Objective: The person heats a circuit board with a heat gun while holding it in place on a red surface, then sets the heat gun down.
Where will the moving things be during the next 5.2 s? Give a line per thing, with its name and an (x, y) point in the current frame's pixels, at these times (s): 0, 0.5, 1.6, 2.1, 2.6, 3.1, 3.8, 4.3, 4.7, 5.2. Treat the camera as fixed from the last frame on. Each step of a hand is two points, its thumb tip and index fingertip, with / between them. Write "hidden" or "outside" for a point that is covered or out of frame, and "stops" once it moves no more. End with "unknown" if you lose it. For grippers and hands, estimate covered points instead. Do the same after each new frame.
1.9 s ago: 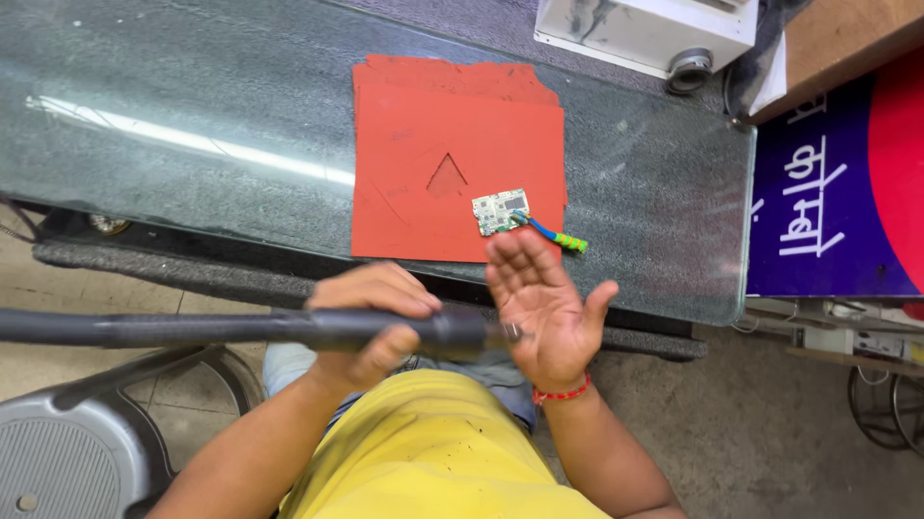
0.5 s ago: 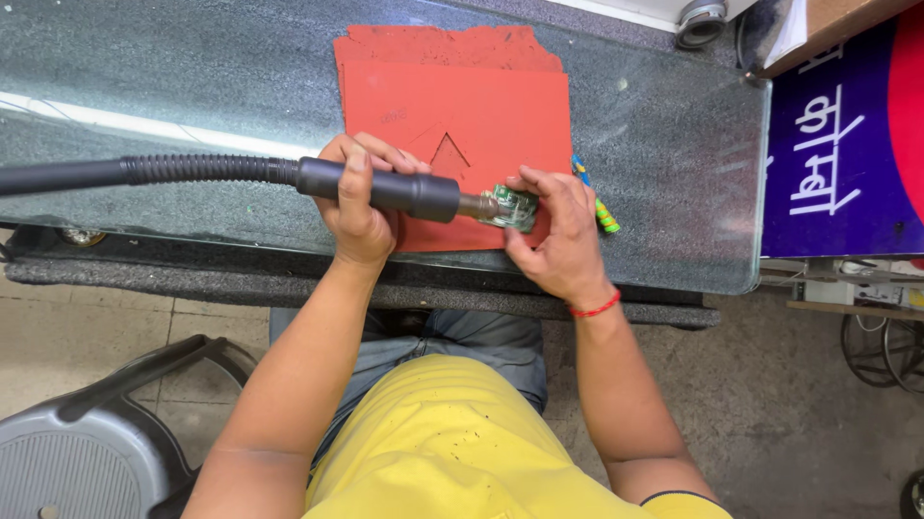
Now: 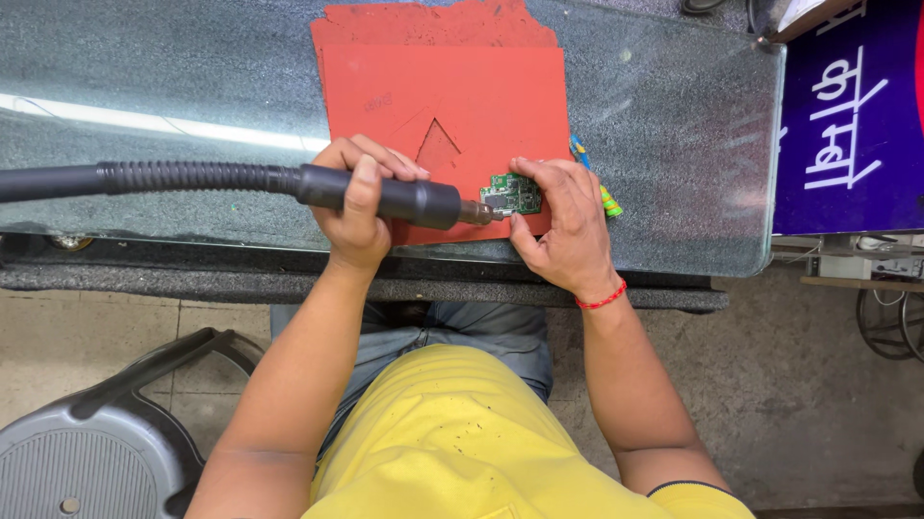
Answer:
black heat gun with hose: (390, 198) (387, 196) (437, 237) (395, 196) (390, 203) (387, 204) (398, 197) (396, 210) (381, 207) (402, 226)
left hand: (362, 160)/(370, 174) (353, 160)/(366, 174) (491, 256)/(478, 212) (430, 180)/(445, 176) (420, 179)/(433, 178) (417, 179)/(430, 176) (440, 179)/(449, 172) (439, 187)/(439, 172) (424, 190)/(416, 167) (444, 208)/(431, 188)
right hand: (518, 216)/(521, 162) (516, 215)/(524, 162) (455, 255)/(478, 225) (508, 220)/(523, 165) (508, 223)/(520, 173) (510, 212)/(534, 162) (513, 211)/(537, 161) (512, 216)/(524, 157) (508, 211)/(532, 153) (509, 209)/(531, 153)

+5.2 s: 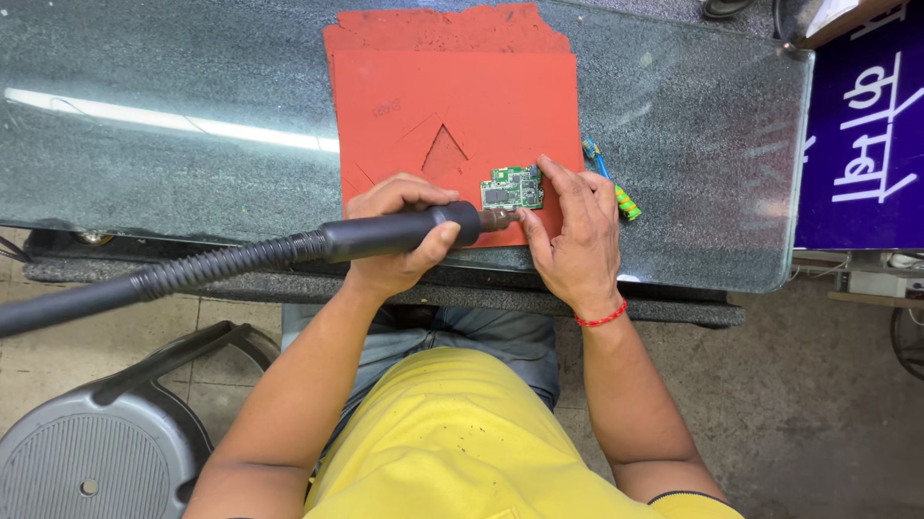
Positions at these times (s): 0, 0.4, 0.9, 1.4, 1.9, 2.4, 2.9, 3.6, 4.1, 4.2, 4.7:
black heat gun with hose: (410, 231) (395, 213) (376, 217) (390, 227) (388, 237) (380, 225) (389, 229) (375, 228) (363, 221) (356, 220) (376, 231)
left hand: (453, 214)/(441, 193) (440, 200)/(427, 183) (411, 195)/(412, 186) (425, 199)/(421, 189) (419, 213)/(420, 201) (411, 206)/(406, 187) (422, 210)/(420, 196) (409, 208)/(402, 191) (401, 206)/(397, 188) (395, 204)/(390, 185) (410, 210)/(406, 195)
right hand: (520, 215)/(545, 159) (520, 212)/(546, 160) (529, 212)/(542, 158) (524, 217)/(543, 157) (524, 223)/(539, 173) (472, 225)/(535, 153) (519, 247)/(546, 219) outside/(573, 470) outside/(556, 475) outside/(551, 472) (539, 324)/(569, 271)

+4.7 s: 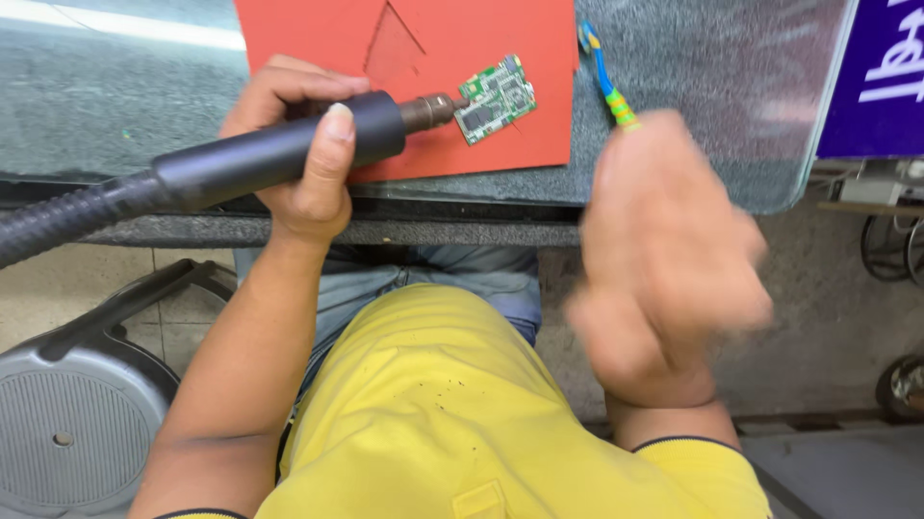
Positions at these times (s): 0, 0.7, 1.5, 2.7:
black heat gun with hose: (296, 148) (308, 145) (348, 135) (333, 111)
left hand: (339, 116)/(335, 94) (354, 117)/(350, 100) (382, 112)/(380, 117) (366, 92)/(371, 99)
right hand: (521, 271)/(563, 199) (497, 128)/(522, 47) (523, 116)/(531, 68) (535, 120)/(545, 71)

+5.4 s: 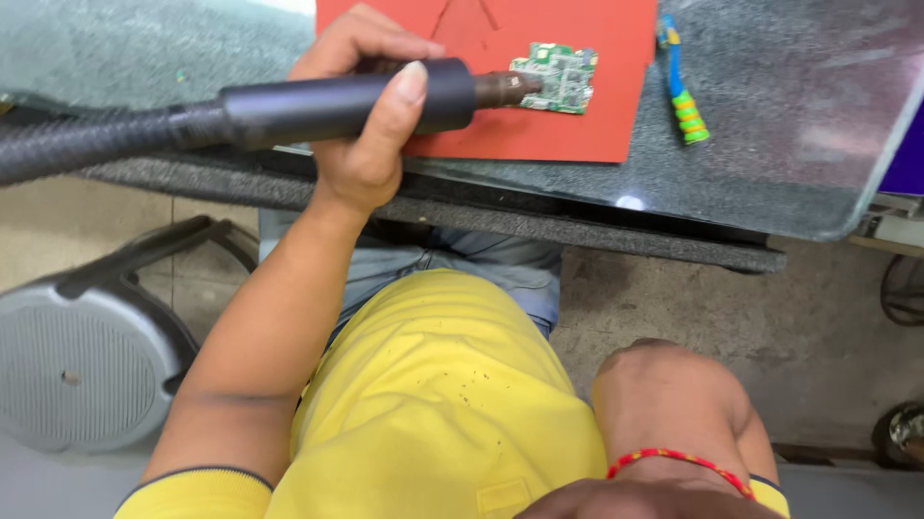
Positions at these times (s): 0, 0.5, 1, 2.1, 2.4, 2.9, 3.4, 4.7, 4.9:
black heat gun with hose: (365, 105) (354, 105) (351, 98) (373, 89) (369, 88) (367, 68) (375, 81) (352, 98) (351, 112)
small green circuit board: (554, 79) (554, 79) (554, 79) (536, 62) (541, 51) (550, 53) stops
left hand: (412, 80)/(413, 64) (404, 74)/(403, 53) (407, 64)/(409, 59) (426, 54)/(415, 50) (420, 55)/(411, 38) (423, 32)/(415, 23) (418, 48)/(412, 28) (407, 69)/(399, 53) (402, 72)/(397, 56)

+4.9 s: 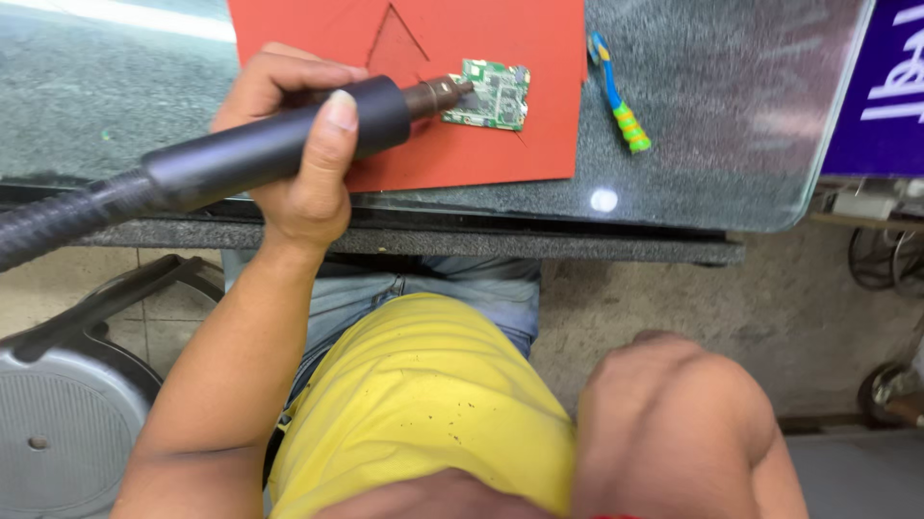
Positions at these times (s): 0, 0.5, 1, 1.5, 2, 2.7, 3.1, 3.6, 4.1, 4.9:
black heat gun with hose: (296, 143) (299, 121) (303, 130) (317, 138) (294, 117) (283, 143) (289, 118) (302, 129) (320, 143) (318, 138)
small green circuit board: (488, 95) (488, 95) (492, 70) (486, 93) (500, 71) (505, 61) (498, 62) (493, 70) (493, 72) (493, 83)
left hand: (345, 97)/(341, 78) (356, 90)/(355, 74) (354, 91)/(353, 76) (365, 114)/(363, 99) (337, 79)/(352, 83) (321, 118)/(337, 86) (327, 70)/(333, 63) (355, 96)/(362, 85) (375, 127)/(378, 98) (367, 118)/(368, 99)
right hand: outside/(523, 480) (505, 128)/(562, 28) (528, 113)/(535, 22) (508, 127)/(530, 14) (525, 109)/(543, 4) (525, 101)/outside (521, 105)/(539, 4) (519, 115)/(533, 11) (523, 110)/(533, 6) (525, 116)/(531, 14)

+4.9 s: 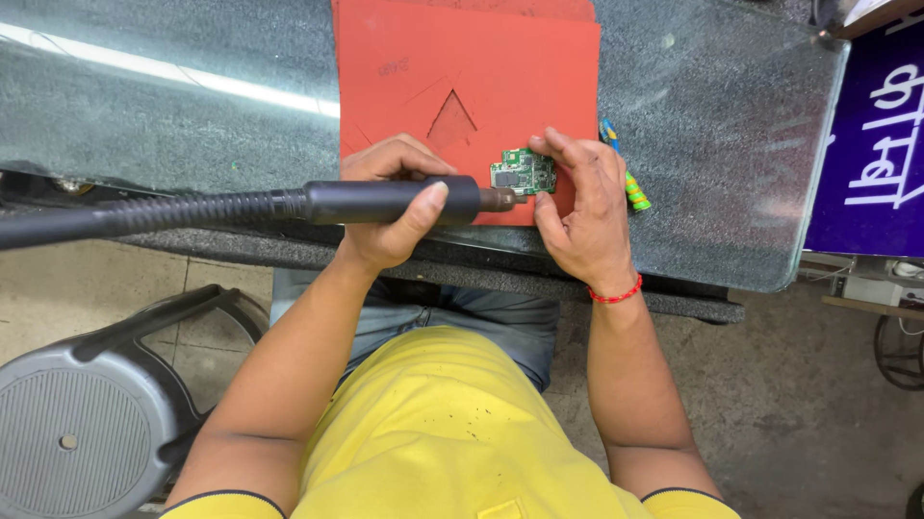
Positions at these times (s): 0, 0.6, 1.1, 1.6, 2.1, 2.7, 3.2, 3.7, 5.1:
black heat gun with hose: (404, 200) (393, 196) (396, 207) (403, 202) (391, 180) (407, 203) (408, 188) (406, 189) (402, 197)
left hand: (439, 190)/(439, 179) (430, 172)/(429, 168) (432, 197)/(432, 188) (436, 193)/(434, 178) (427, 156)/(423, 151) (441, 195)/(439, 181) (445, 176)/(437, 163) (441, 172)/(436, 167) (437, 183)/(430, 174)
right hand: (544, 198)/(550, 133) (542, 191)/(555, 126) (538, 197)/(550, 129) (538, 195)/(548, 130) (545, 193)/(553, 133) (545, 196)/(553, 134) (524, 200)/(557, 131) (530, 204)/(557, 131) (538, 196)/(547, 133)

